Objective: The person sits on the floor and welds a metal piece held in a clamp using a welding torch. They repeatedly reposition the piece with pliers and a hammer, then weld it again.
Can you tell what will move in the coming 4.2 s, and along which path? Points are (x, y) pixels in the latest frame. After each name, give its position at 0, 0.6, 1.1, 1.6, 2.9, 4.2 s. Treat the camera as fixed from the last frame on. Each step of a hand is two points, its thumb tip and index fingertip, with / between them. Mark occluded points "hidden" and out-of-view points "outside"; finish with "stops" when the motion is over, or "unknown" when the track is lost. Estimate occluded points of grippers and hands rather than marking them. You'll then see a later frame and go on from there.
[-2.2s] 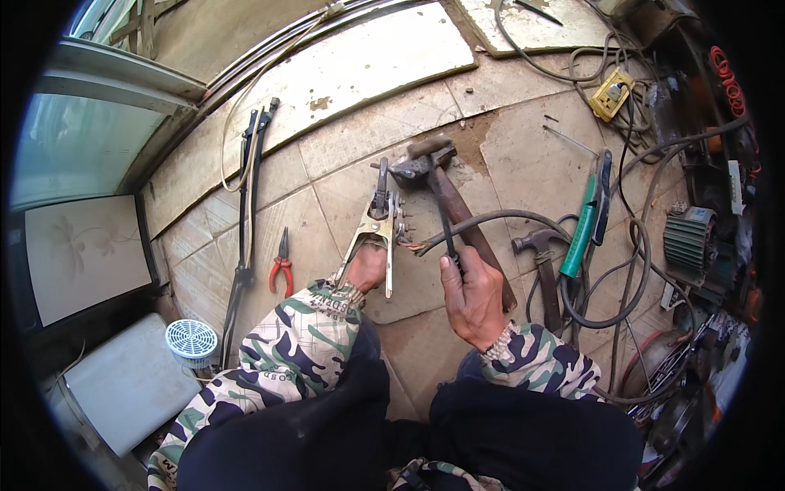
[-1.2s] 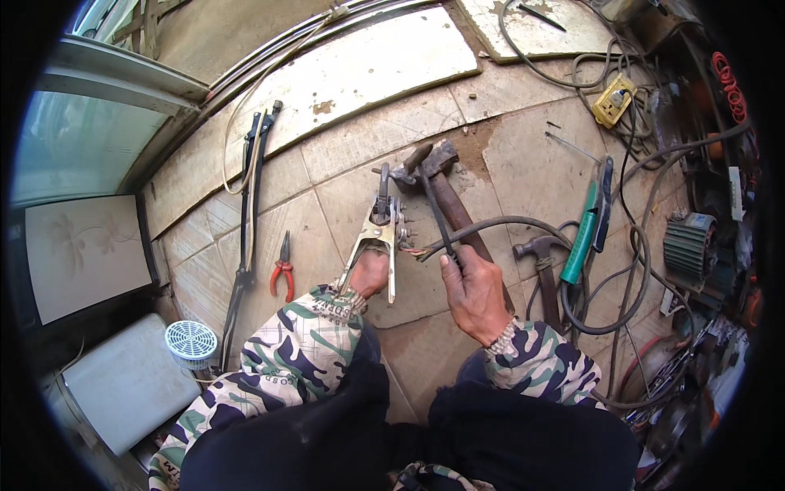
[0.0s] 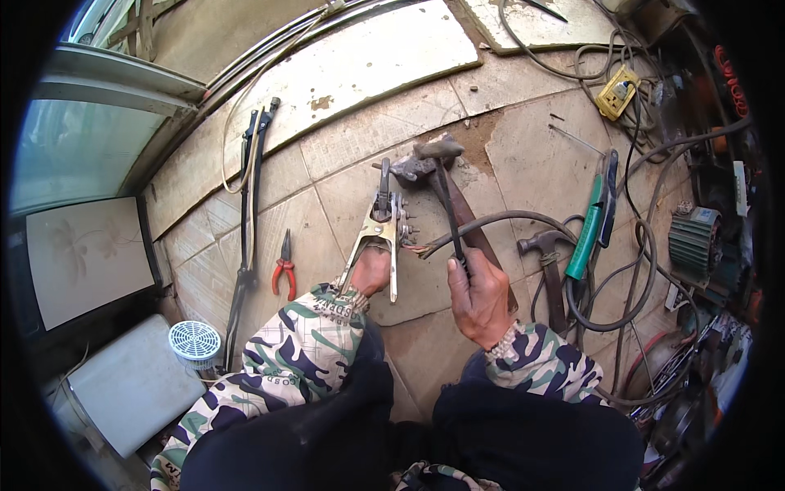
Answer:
chipping hammer with spring handle: (451, 216) (438, 216) (492, 247) (490, 248) (476, 232) (434, 213)
brass ground clamp with metal piece: (380, 230) (377, 231) (372, 230) (373, 222) (382, 251) (380, 234)
left hand: (387, 254)/(391, 252) (385, 255)/(390, 254) (381, 238)/(376, 227) (365, 226)/(348, 207) (371, 255)/(358, 233) (390, 242)/(378, 223)
right hand: (451, 263)/(462, 268) (448, 259)/(459, 263) (487, 286)/(479, 295) (484, 295)/(480, 300) (468, 278)/(474, 265) (439, 258)/(446, 250)

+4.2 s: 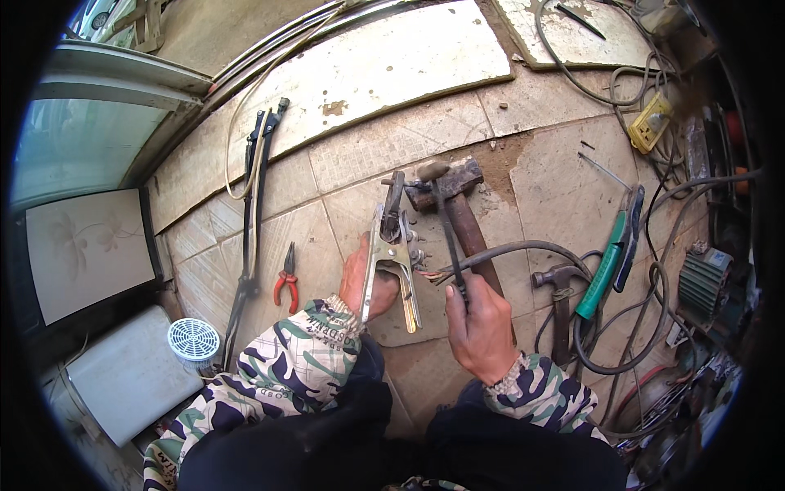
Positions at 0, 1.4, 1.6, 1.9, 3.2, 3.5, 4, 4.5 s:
chipping hammer with spring handle: (449, 237) (432, 246) (435, 249) (424, 249) (463, 365) (429, 384) stops
brass ground clamp with metal piece: (390, 250) (405, 247) (408, 245) (408, 245) (410, 234) (403, 227) (410, 220) (418, 219)
green and black welding electrode holder: (614, 253) (614, 253) (614, 253) (614, 253) (614, 253) (614, 253) (618, 252) (661, 322)
left hand: (400, 260)/(389, 238) (415, 264)/(424, 253) (416, 262)/(422, 251) (417, 264)/(421, 251) (409, 245)/(412, 232) (410, 242)/(413, 226) (412, 233)/(413, 217) (414, 230)/(416, 217)
right hand: (450, 291)/(458, 282) (458, 285)/(466, 279) (454, 286)/(463, 285) (456, 284)/(465, 283) (481, 376)/(479, 386) (576, 311)/(583, 325) (602, 261)/(598, 263) (603, 318)/(624, 298)

